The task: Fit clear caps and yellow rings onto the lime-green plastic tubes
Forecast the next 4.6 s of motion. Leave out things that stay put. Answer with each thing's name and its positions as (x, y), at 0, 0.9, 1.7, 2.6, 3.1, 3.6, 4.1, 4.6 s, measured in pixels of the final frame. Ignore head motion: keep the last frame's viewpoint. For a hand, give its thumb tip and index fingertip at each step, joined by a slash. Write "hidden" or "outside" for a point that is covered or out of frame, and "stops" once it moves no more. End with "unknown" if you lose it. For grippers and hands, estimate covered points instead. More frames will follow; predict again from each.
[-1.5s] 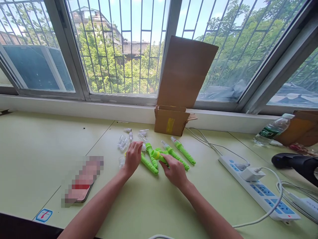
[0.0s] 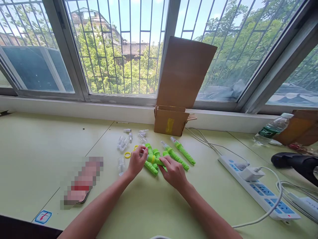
white nozzle tip: (147, 157) hidden hidden hidden (143, 156) (147, 150) stops
left hand: (148, 150)/(148, 152) (149, 151)/(149, 155) (151, 155)/(151, 158) (150, 153)/(149, 155) (147, 154)/(146, 146) (137, 146)/(139, 142) (131, 158)/(130, 153) (133, 157)/(138, 153)

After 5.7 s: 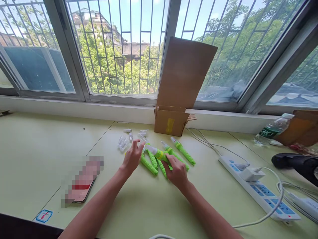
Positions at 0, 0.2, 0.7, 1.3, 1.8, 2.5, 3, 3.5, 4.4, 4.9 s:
lime-green plastic tube: (164, 157) (165, 157) (165, 157) (164, 158) (164, 158) (164, 157) (164, 157) (164, 157) (161, 159) (159, 160)
clear plastic cap: (141, 144) (141, 145) (140, 144) (136, 141) (135, 143) (135, 143) (136, 143) (135, 143) (143, 151) (140, 152)
white nozzle tip: (150, 147) (150, 149) (149, 148) (148, 149) (147, 149) (148, 149) (148, 149) (148, 148) (148, 153) (144, 154)
left hand: (138, 150)/(144, 143) (141, 151)/(146, 147) (139, 149)/(144, 143) (140, 145)/(133, 136) (138, 144)/(131, 137) (139, 144)/(132, 138) (140, 144)/(133, 138) (139, 144)/(133, 139) (148, 149)/(144, 149) (146, 147)/(140, 150)

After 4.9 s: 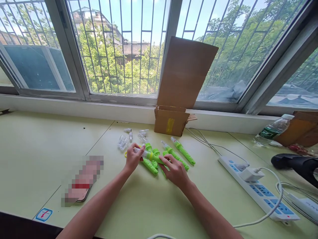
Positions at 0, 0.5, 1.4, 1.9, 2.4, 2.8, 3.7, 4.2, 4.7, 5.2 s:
lime-green plastic tube: (158, 160) (156, 159) (158, 153) (158, 156) (158, 155) (158, 156) (157, 159) (157, 156) (156, 158) (157, 158)
left hand: (146, 146)/(140, 150) (139, 144)/(137, 149) (140, 144)/(138, 149) (141, 145)/(139, 150) (139, 144)/(138, 151) (140, 145)/(139, 151) (140, 145)/(137, 153) (142, 144)/(139, 154) (141, 145)/(137, 155) (139, 145)/(137, 156)
right hand: (162, 164)/(159, 158) (161, 164)/(160, 157) (164, 157)/(165, 151) (167, 154)/(165, 154) (164, 158)/(164, 155) (166, 155)/(165, 161) (163, 158)/(165, 163) (165, 161)/(161, 156) (163, 164)/(162, 158) (162, 159)/(164, 165)

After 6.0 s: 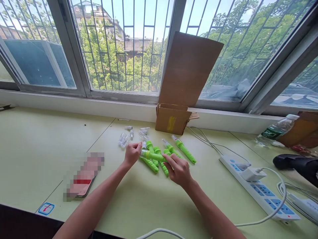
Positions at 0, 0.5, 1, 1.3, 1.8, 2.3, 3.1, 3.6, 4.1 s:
right hand: (166, 163)/(162, 156) (164, 160)/(160, 158) (164, 161)/(161, 156) (165, 163)/(161, 157) (163, 162)/(161, 160) (163, 160)/(161, 161) (161, 163)/(160, 159) (161, 160)/(166, 169) (163, 164)/(161, 157)

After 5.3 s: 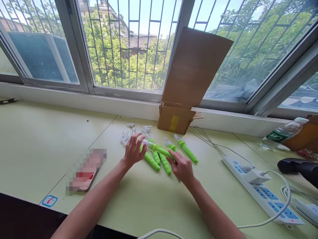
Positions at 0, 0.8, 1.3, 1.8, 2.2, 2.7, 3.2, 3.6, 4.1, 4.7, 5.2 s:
lime-green plastic tube: (163, 151) (182, 147) (180, 150) (180, 150) (180, 149) (185, 151) stops
clear plastic cap: (144, 141) (170, 138) (169, 139) (168, 139) (170, 138) (173, 138) stops
white nozzle tip: (146, 143) (172, 139) (170, 140) (169, 140) (170, 140) (173, 139) stops
left hand: (144, 145)/(146, 139) (160, 161)/(162, 150) (161, 163)/(161, 155) (161, 163)/(161, 156) (162, 165)/(163, 154) (161, 165)/(163, 154) (161, 165)/(163, 154) (161, 165)/(163, 154) (155, 153)/(155, 146) (148, 149)/(142, 146) (146, 147)/(141, 146)
right hand: (168, 158)/(166, 151) (185, 150)/(186, 147) (183, 153)/(183, 149) (183, 154)/(182, 151) (177, 152)/(178, 148) (169, 155)/(169, 152) stops

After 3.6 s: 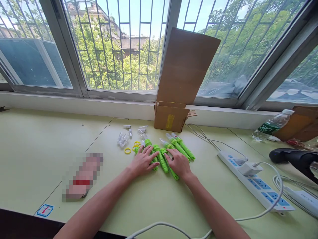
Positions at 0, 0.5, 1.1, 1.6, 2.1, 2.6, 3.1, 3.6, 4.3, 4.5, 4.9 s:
left hand: (159, 165)/(160, 153) (152, 152)/(152, 145) (146, 150)/(139, 147) (143, 148)/(138, 146) (139, 147)/(142, 143) (143, 147)/(148, 146) (144, 148)/(149, 147) (146, 148)/(150, 149) (149, 150)/(150, 149) (150, 151)/(149, 151) (149, 151)/(150, 152)

